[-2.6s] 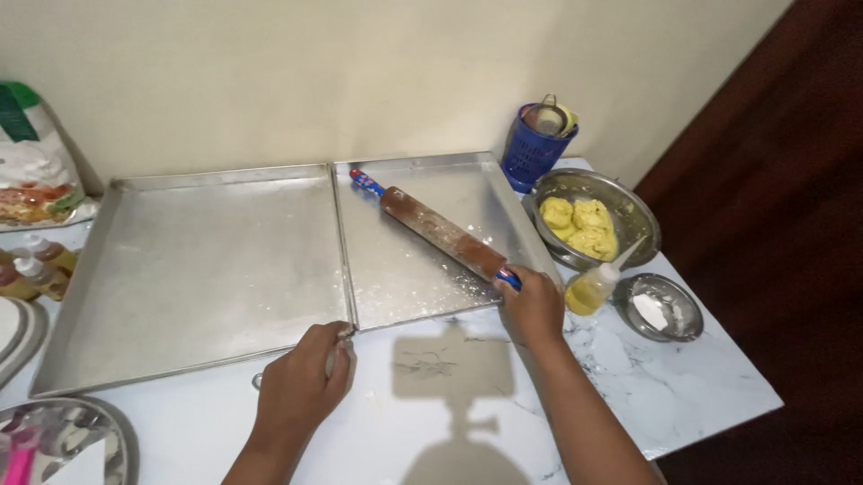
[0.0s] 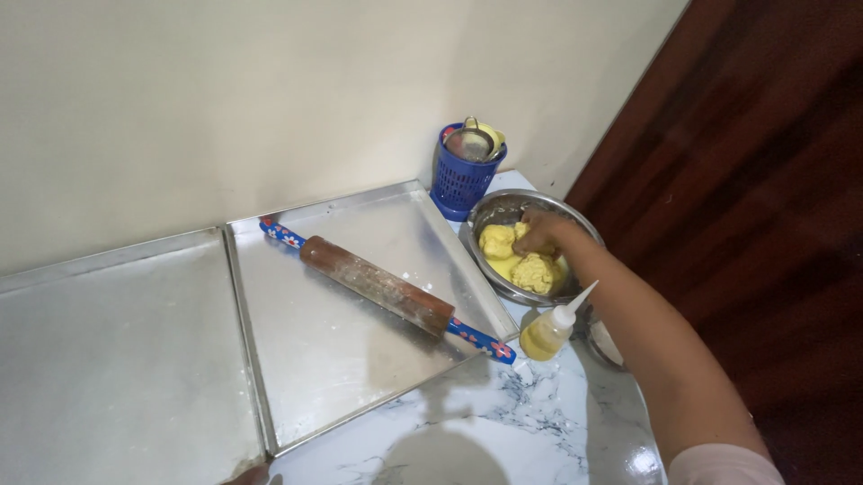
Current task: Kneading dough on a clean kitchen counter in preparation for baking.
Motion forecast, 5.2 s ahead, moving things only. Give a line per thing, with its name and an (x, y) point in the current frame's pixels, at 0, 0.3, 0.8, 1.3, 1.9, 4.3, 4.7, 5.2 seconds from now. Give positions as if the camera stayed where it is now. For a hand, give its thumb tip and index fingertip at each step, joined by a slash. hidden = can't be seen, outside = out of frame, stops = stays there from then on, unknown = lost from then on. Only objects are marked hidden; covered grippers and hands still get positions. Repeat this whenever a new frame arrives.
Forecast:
ball of yellow dough: (530, 238) (531, 235) (536, 213) (528, 214) (540, 232) (533, 222) (550, 185) (421, 282)
right hand: (519, 254)/(523, 220) (518, 248)/(527, 221) (521, 225)/(542, 192) (516, 221)/(539, 194) (530, 218)/(532, 206) (521, 212)/(534, 200) (541, 173)/(550, 165) (392, 295)/(389, 253)

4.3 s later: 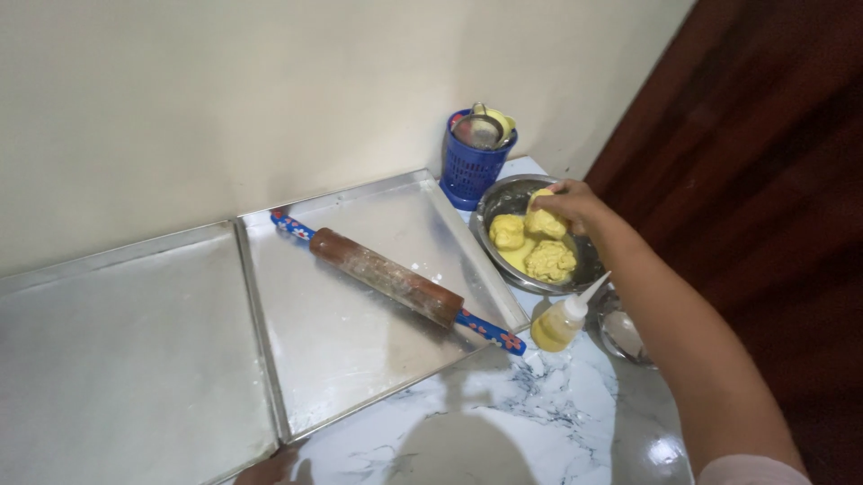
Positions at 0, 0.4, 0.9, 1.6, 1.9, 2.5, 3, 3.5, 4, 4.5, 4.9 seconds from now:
ball of yellow dough: (546, 216) (564, 177) (431, 282) (318, 482) (329, 469) (328, 478) (330, 469) (321, 473) (334, 457) (347, 453) (340, 458)
left hand: (296, 469)/(300, 457) (298, 470)/(304, 440) outside/(177, 471) outside/(144, 464) outside/(161, 454) (168, 484)/(167, 453) (172, 484)/(168, 454) (170, 483)/(165, 455) outside/(162, 457) stops
right hand: (534, 206)/(547, 193) (555, 165)/(564, 156) (398, 303)/(394, 258) outside outside/(279, 484) outside outside outside outside/(278, 473) (326, 482)/(283, 478) (321, 484)/(287, 482)

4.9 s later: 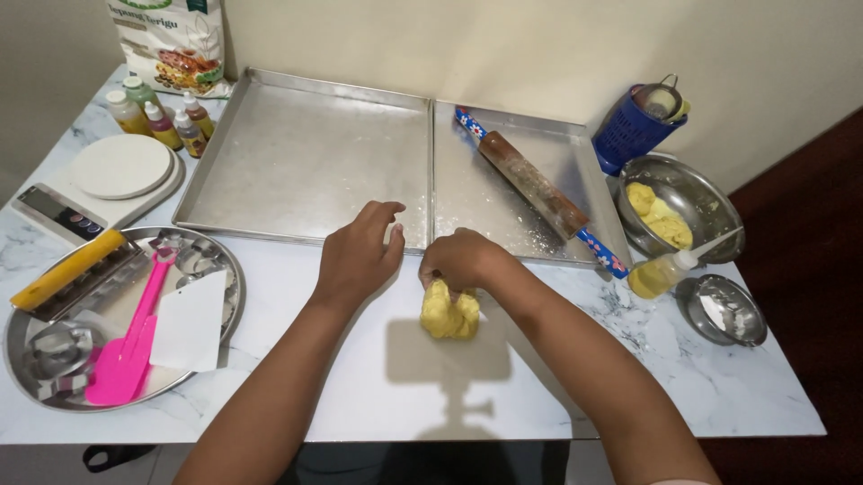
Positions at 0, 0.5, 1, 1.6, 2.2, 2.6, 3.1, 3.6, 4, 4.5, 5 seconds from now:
left hand: (398, 228)/(399, 211) (398, 229)/(398, 213) (398, 230)/(398, 212) (397, 229)/(398, 211) (398, 232)/(400, 213) (415, 246)/(417, 226) (415, 253)/(414, 232) (393, 261)/(388, 241) (395, 263)/(388, 246) (408, 256)/(399, 238) (410, 238)/(410, 220)
right hand: (458, 300)/(434, 290) (454, 307)/(437, 293) (447, 307)/(441, 293) (451, 344)/(418, 301) (451, 331)/(435, 310) (519, 316)/(506, 298) (731, 300)/(730, 284) (708, 309)/(694, 287) (708, 303)/(700, 292) (720, 297)/(715, 286) (619, 302)/(611, 289)

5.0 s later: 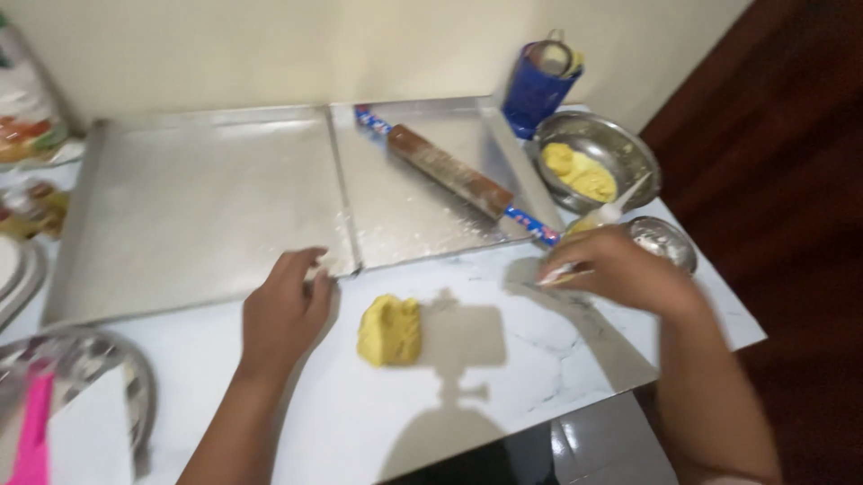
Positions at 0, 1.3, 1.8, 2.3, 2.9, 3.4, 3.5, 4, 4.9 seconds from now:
ball of yellow dough: (391, 330) (391, 330) (396, 336) (384, 344) (418, 299) (430, 304) (427, 306) (373, 320) (372, 339)
left hand: (326, 274)/(322, 253) (304, 267)/(302, 247) stops
right hand: (554, 287)/(543, 276) (400, 321)/(370, 315) (391, 340)/(365, 323) (394, 369)/(368, 334) (423, 320)/(382, 289) (435, 346)/(408, 282) (433, 344)/(406, 288) (374, 365)/(342, 303) (384, 346)/(352, 343)

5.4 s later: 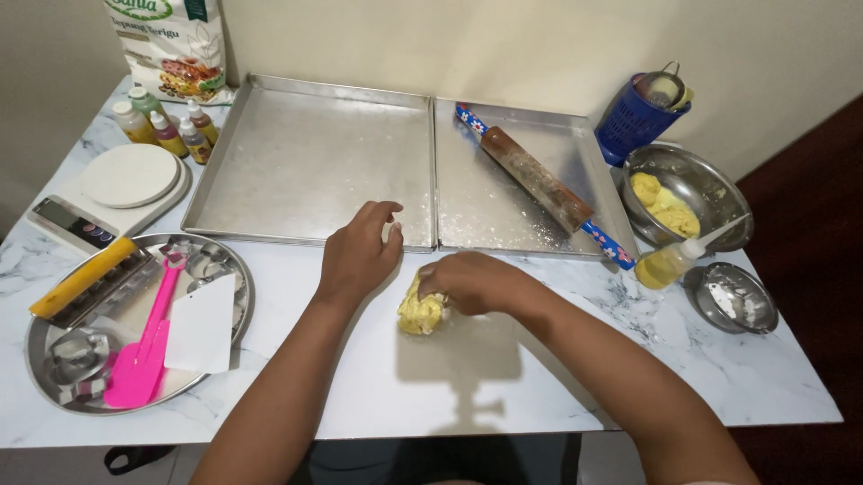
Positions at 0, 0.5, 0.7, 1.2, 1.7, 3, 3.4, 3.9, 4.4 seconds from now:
ball of yellow dough: (422, 309) (427, 311) (419, 323) (443, 282) (470, 291) (460, 302) (447, 307) stops
right hand: (450, 292)/(421, 297) (441, 319)/(418, 296) (437, 345)/(405, 307) (439, 310)/(426, 280) (475, 303)/(460, 272) (472, 301)/(462, 276) (475, 334)/(437, 271) (477, 319)/(441, 279) (463, 317)/(441, 282)

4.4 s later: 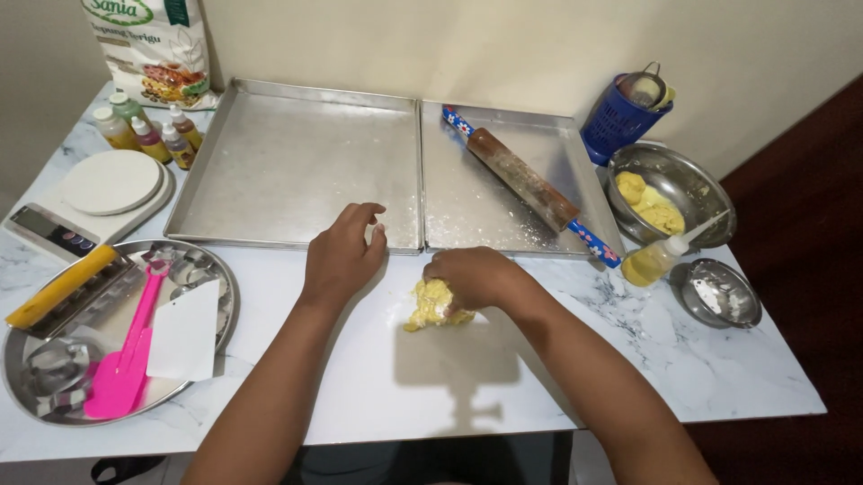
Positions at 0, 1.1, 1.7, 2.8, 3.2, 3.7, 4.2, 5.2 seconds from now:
ball of yellow dough: (436, 304) (426, 316) (442, 285) (429, 309) (421, 320) (424, 318) (410, 329) (430, 299)
right hand: (452, 318)/(430, 283) (437, 337)/(418, 284) (450, 310)/(451, 279) (451, 327)/(417, 284) (434, 336)/(422, 293) (429, 332)/(416, 284) (426, 343)/(409, 315) (451, 328)/(416, 285)

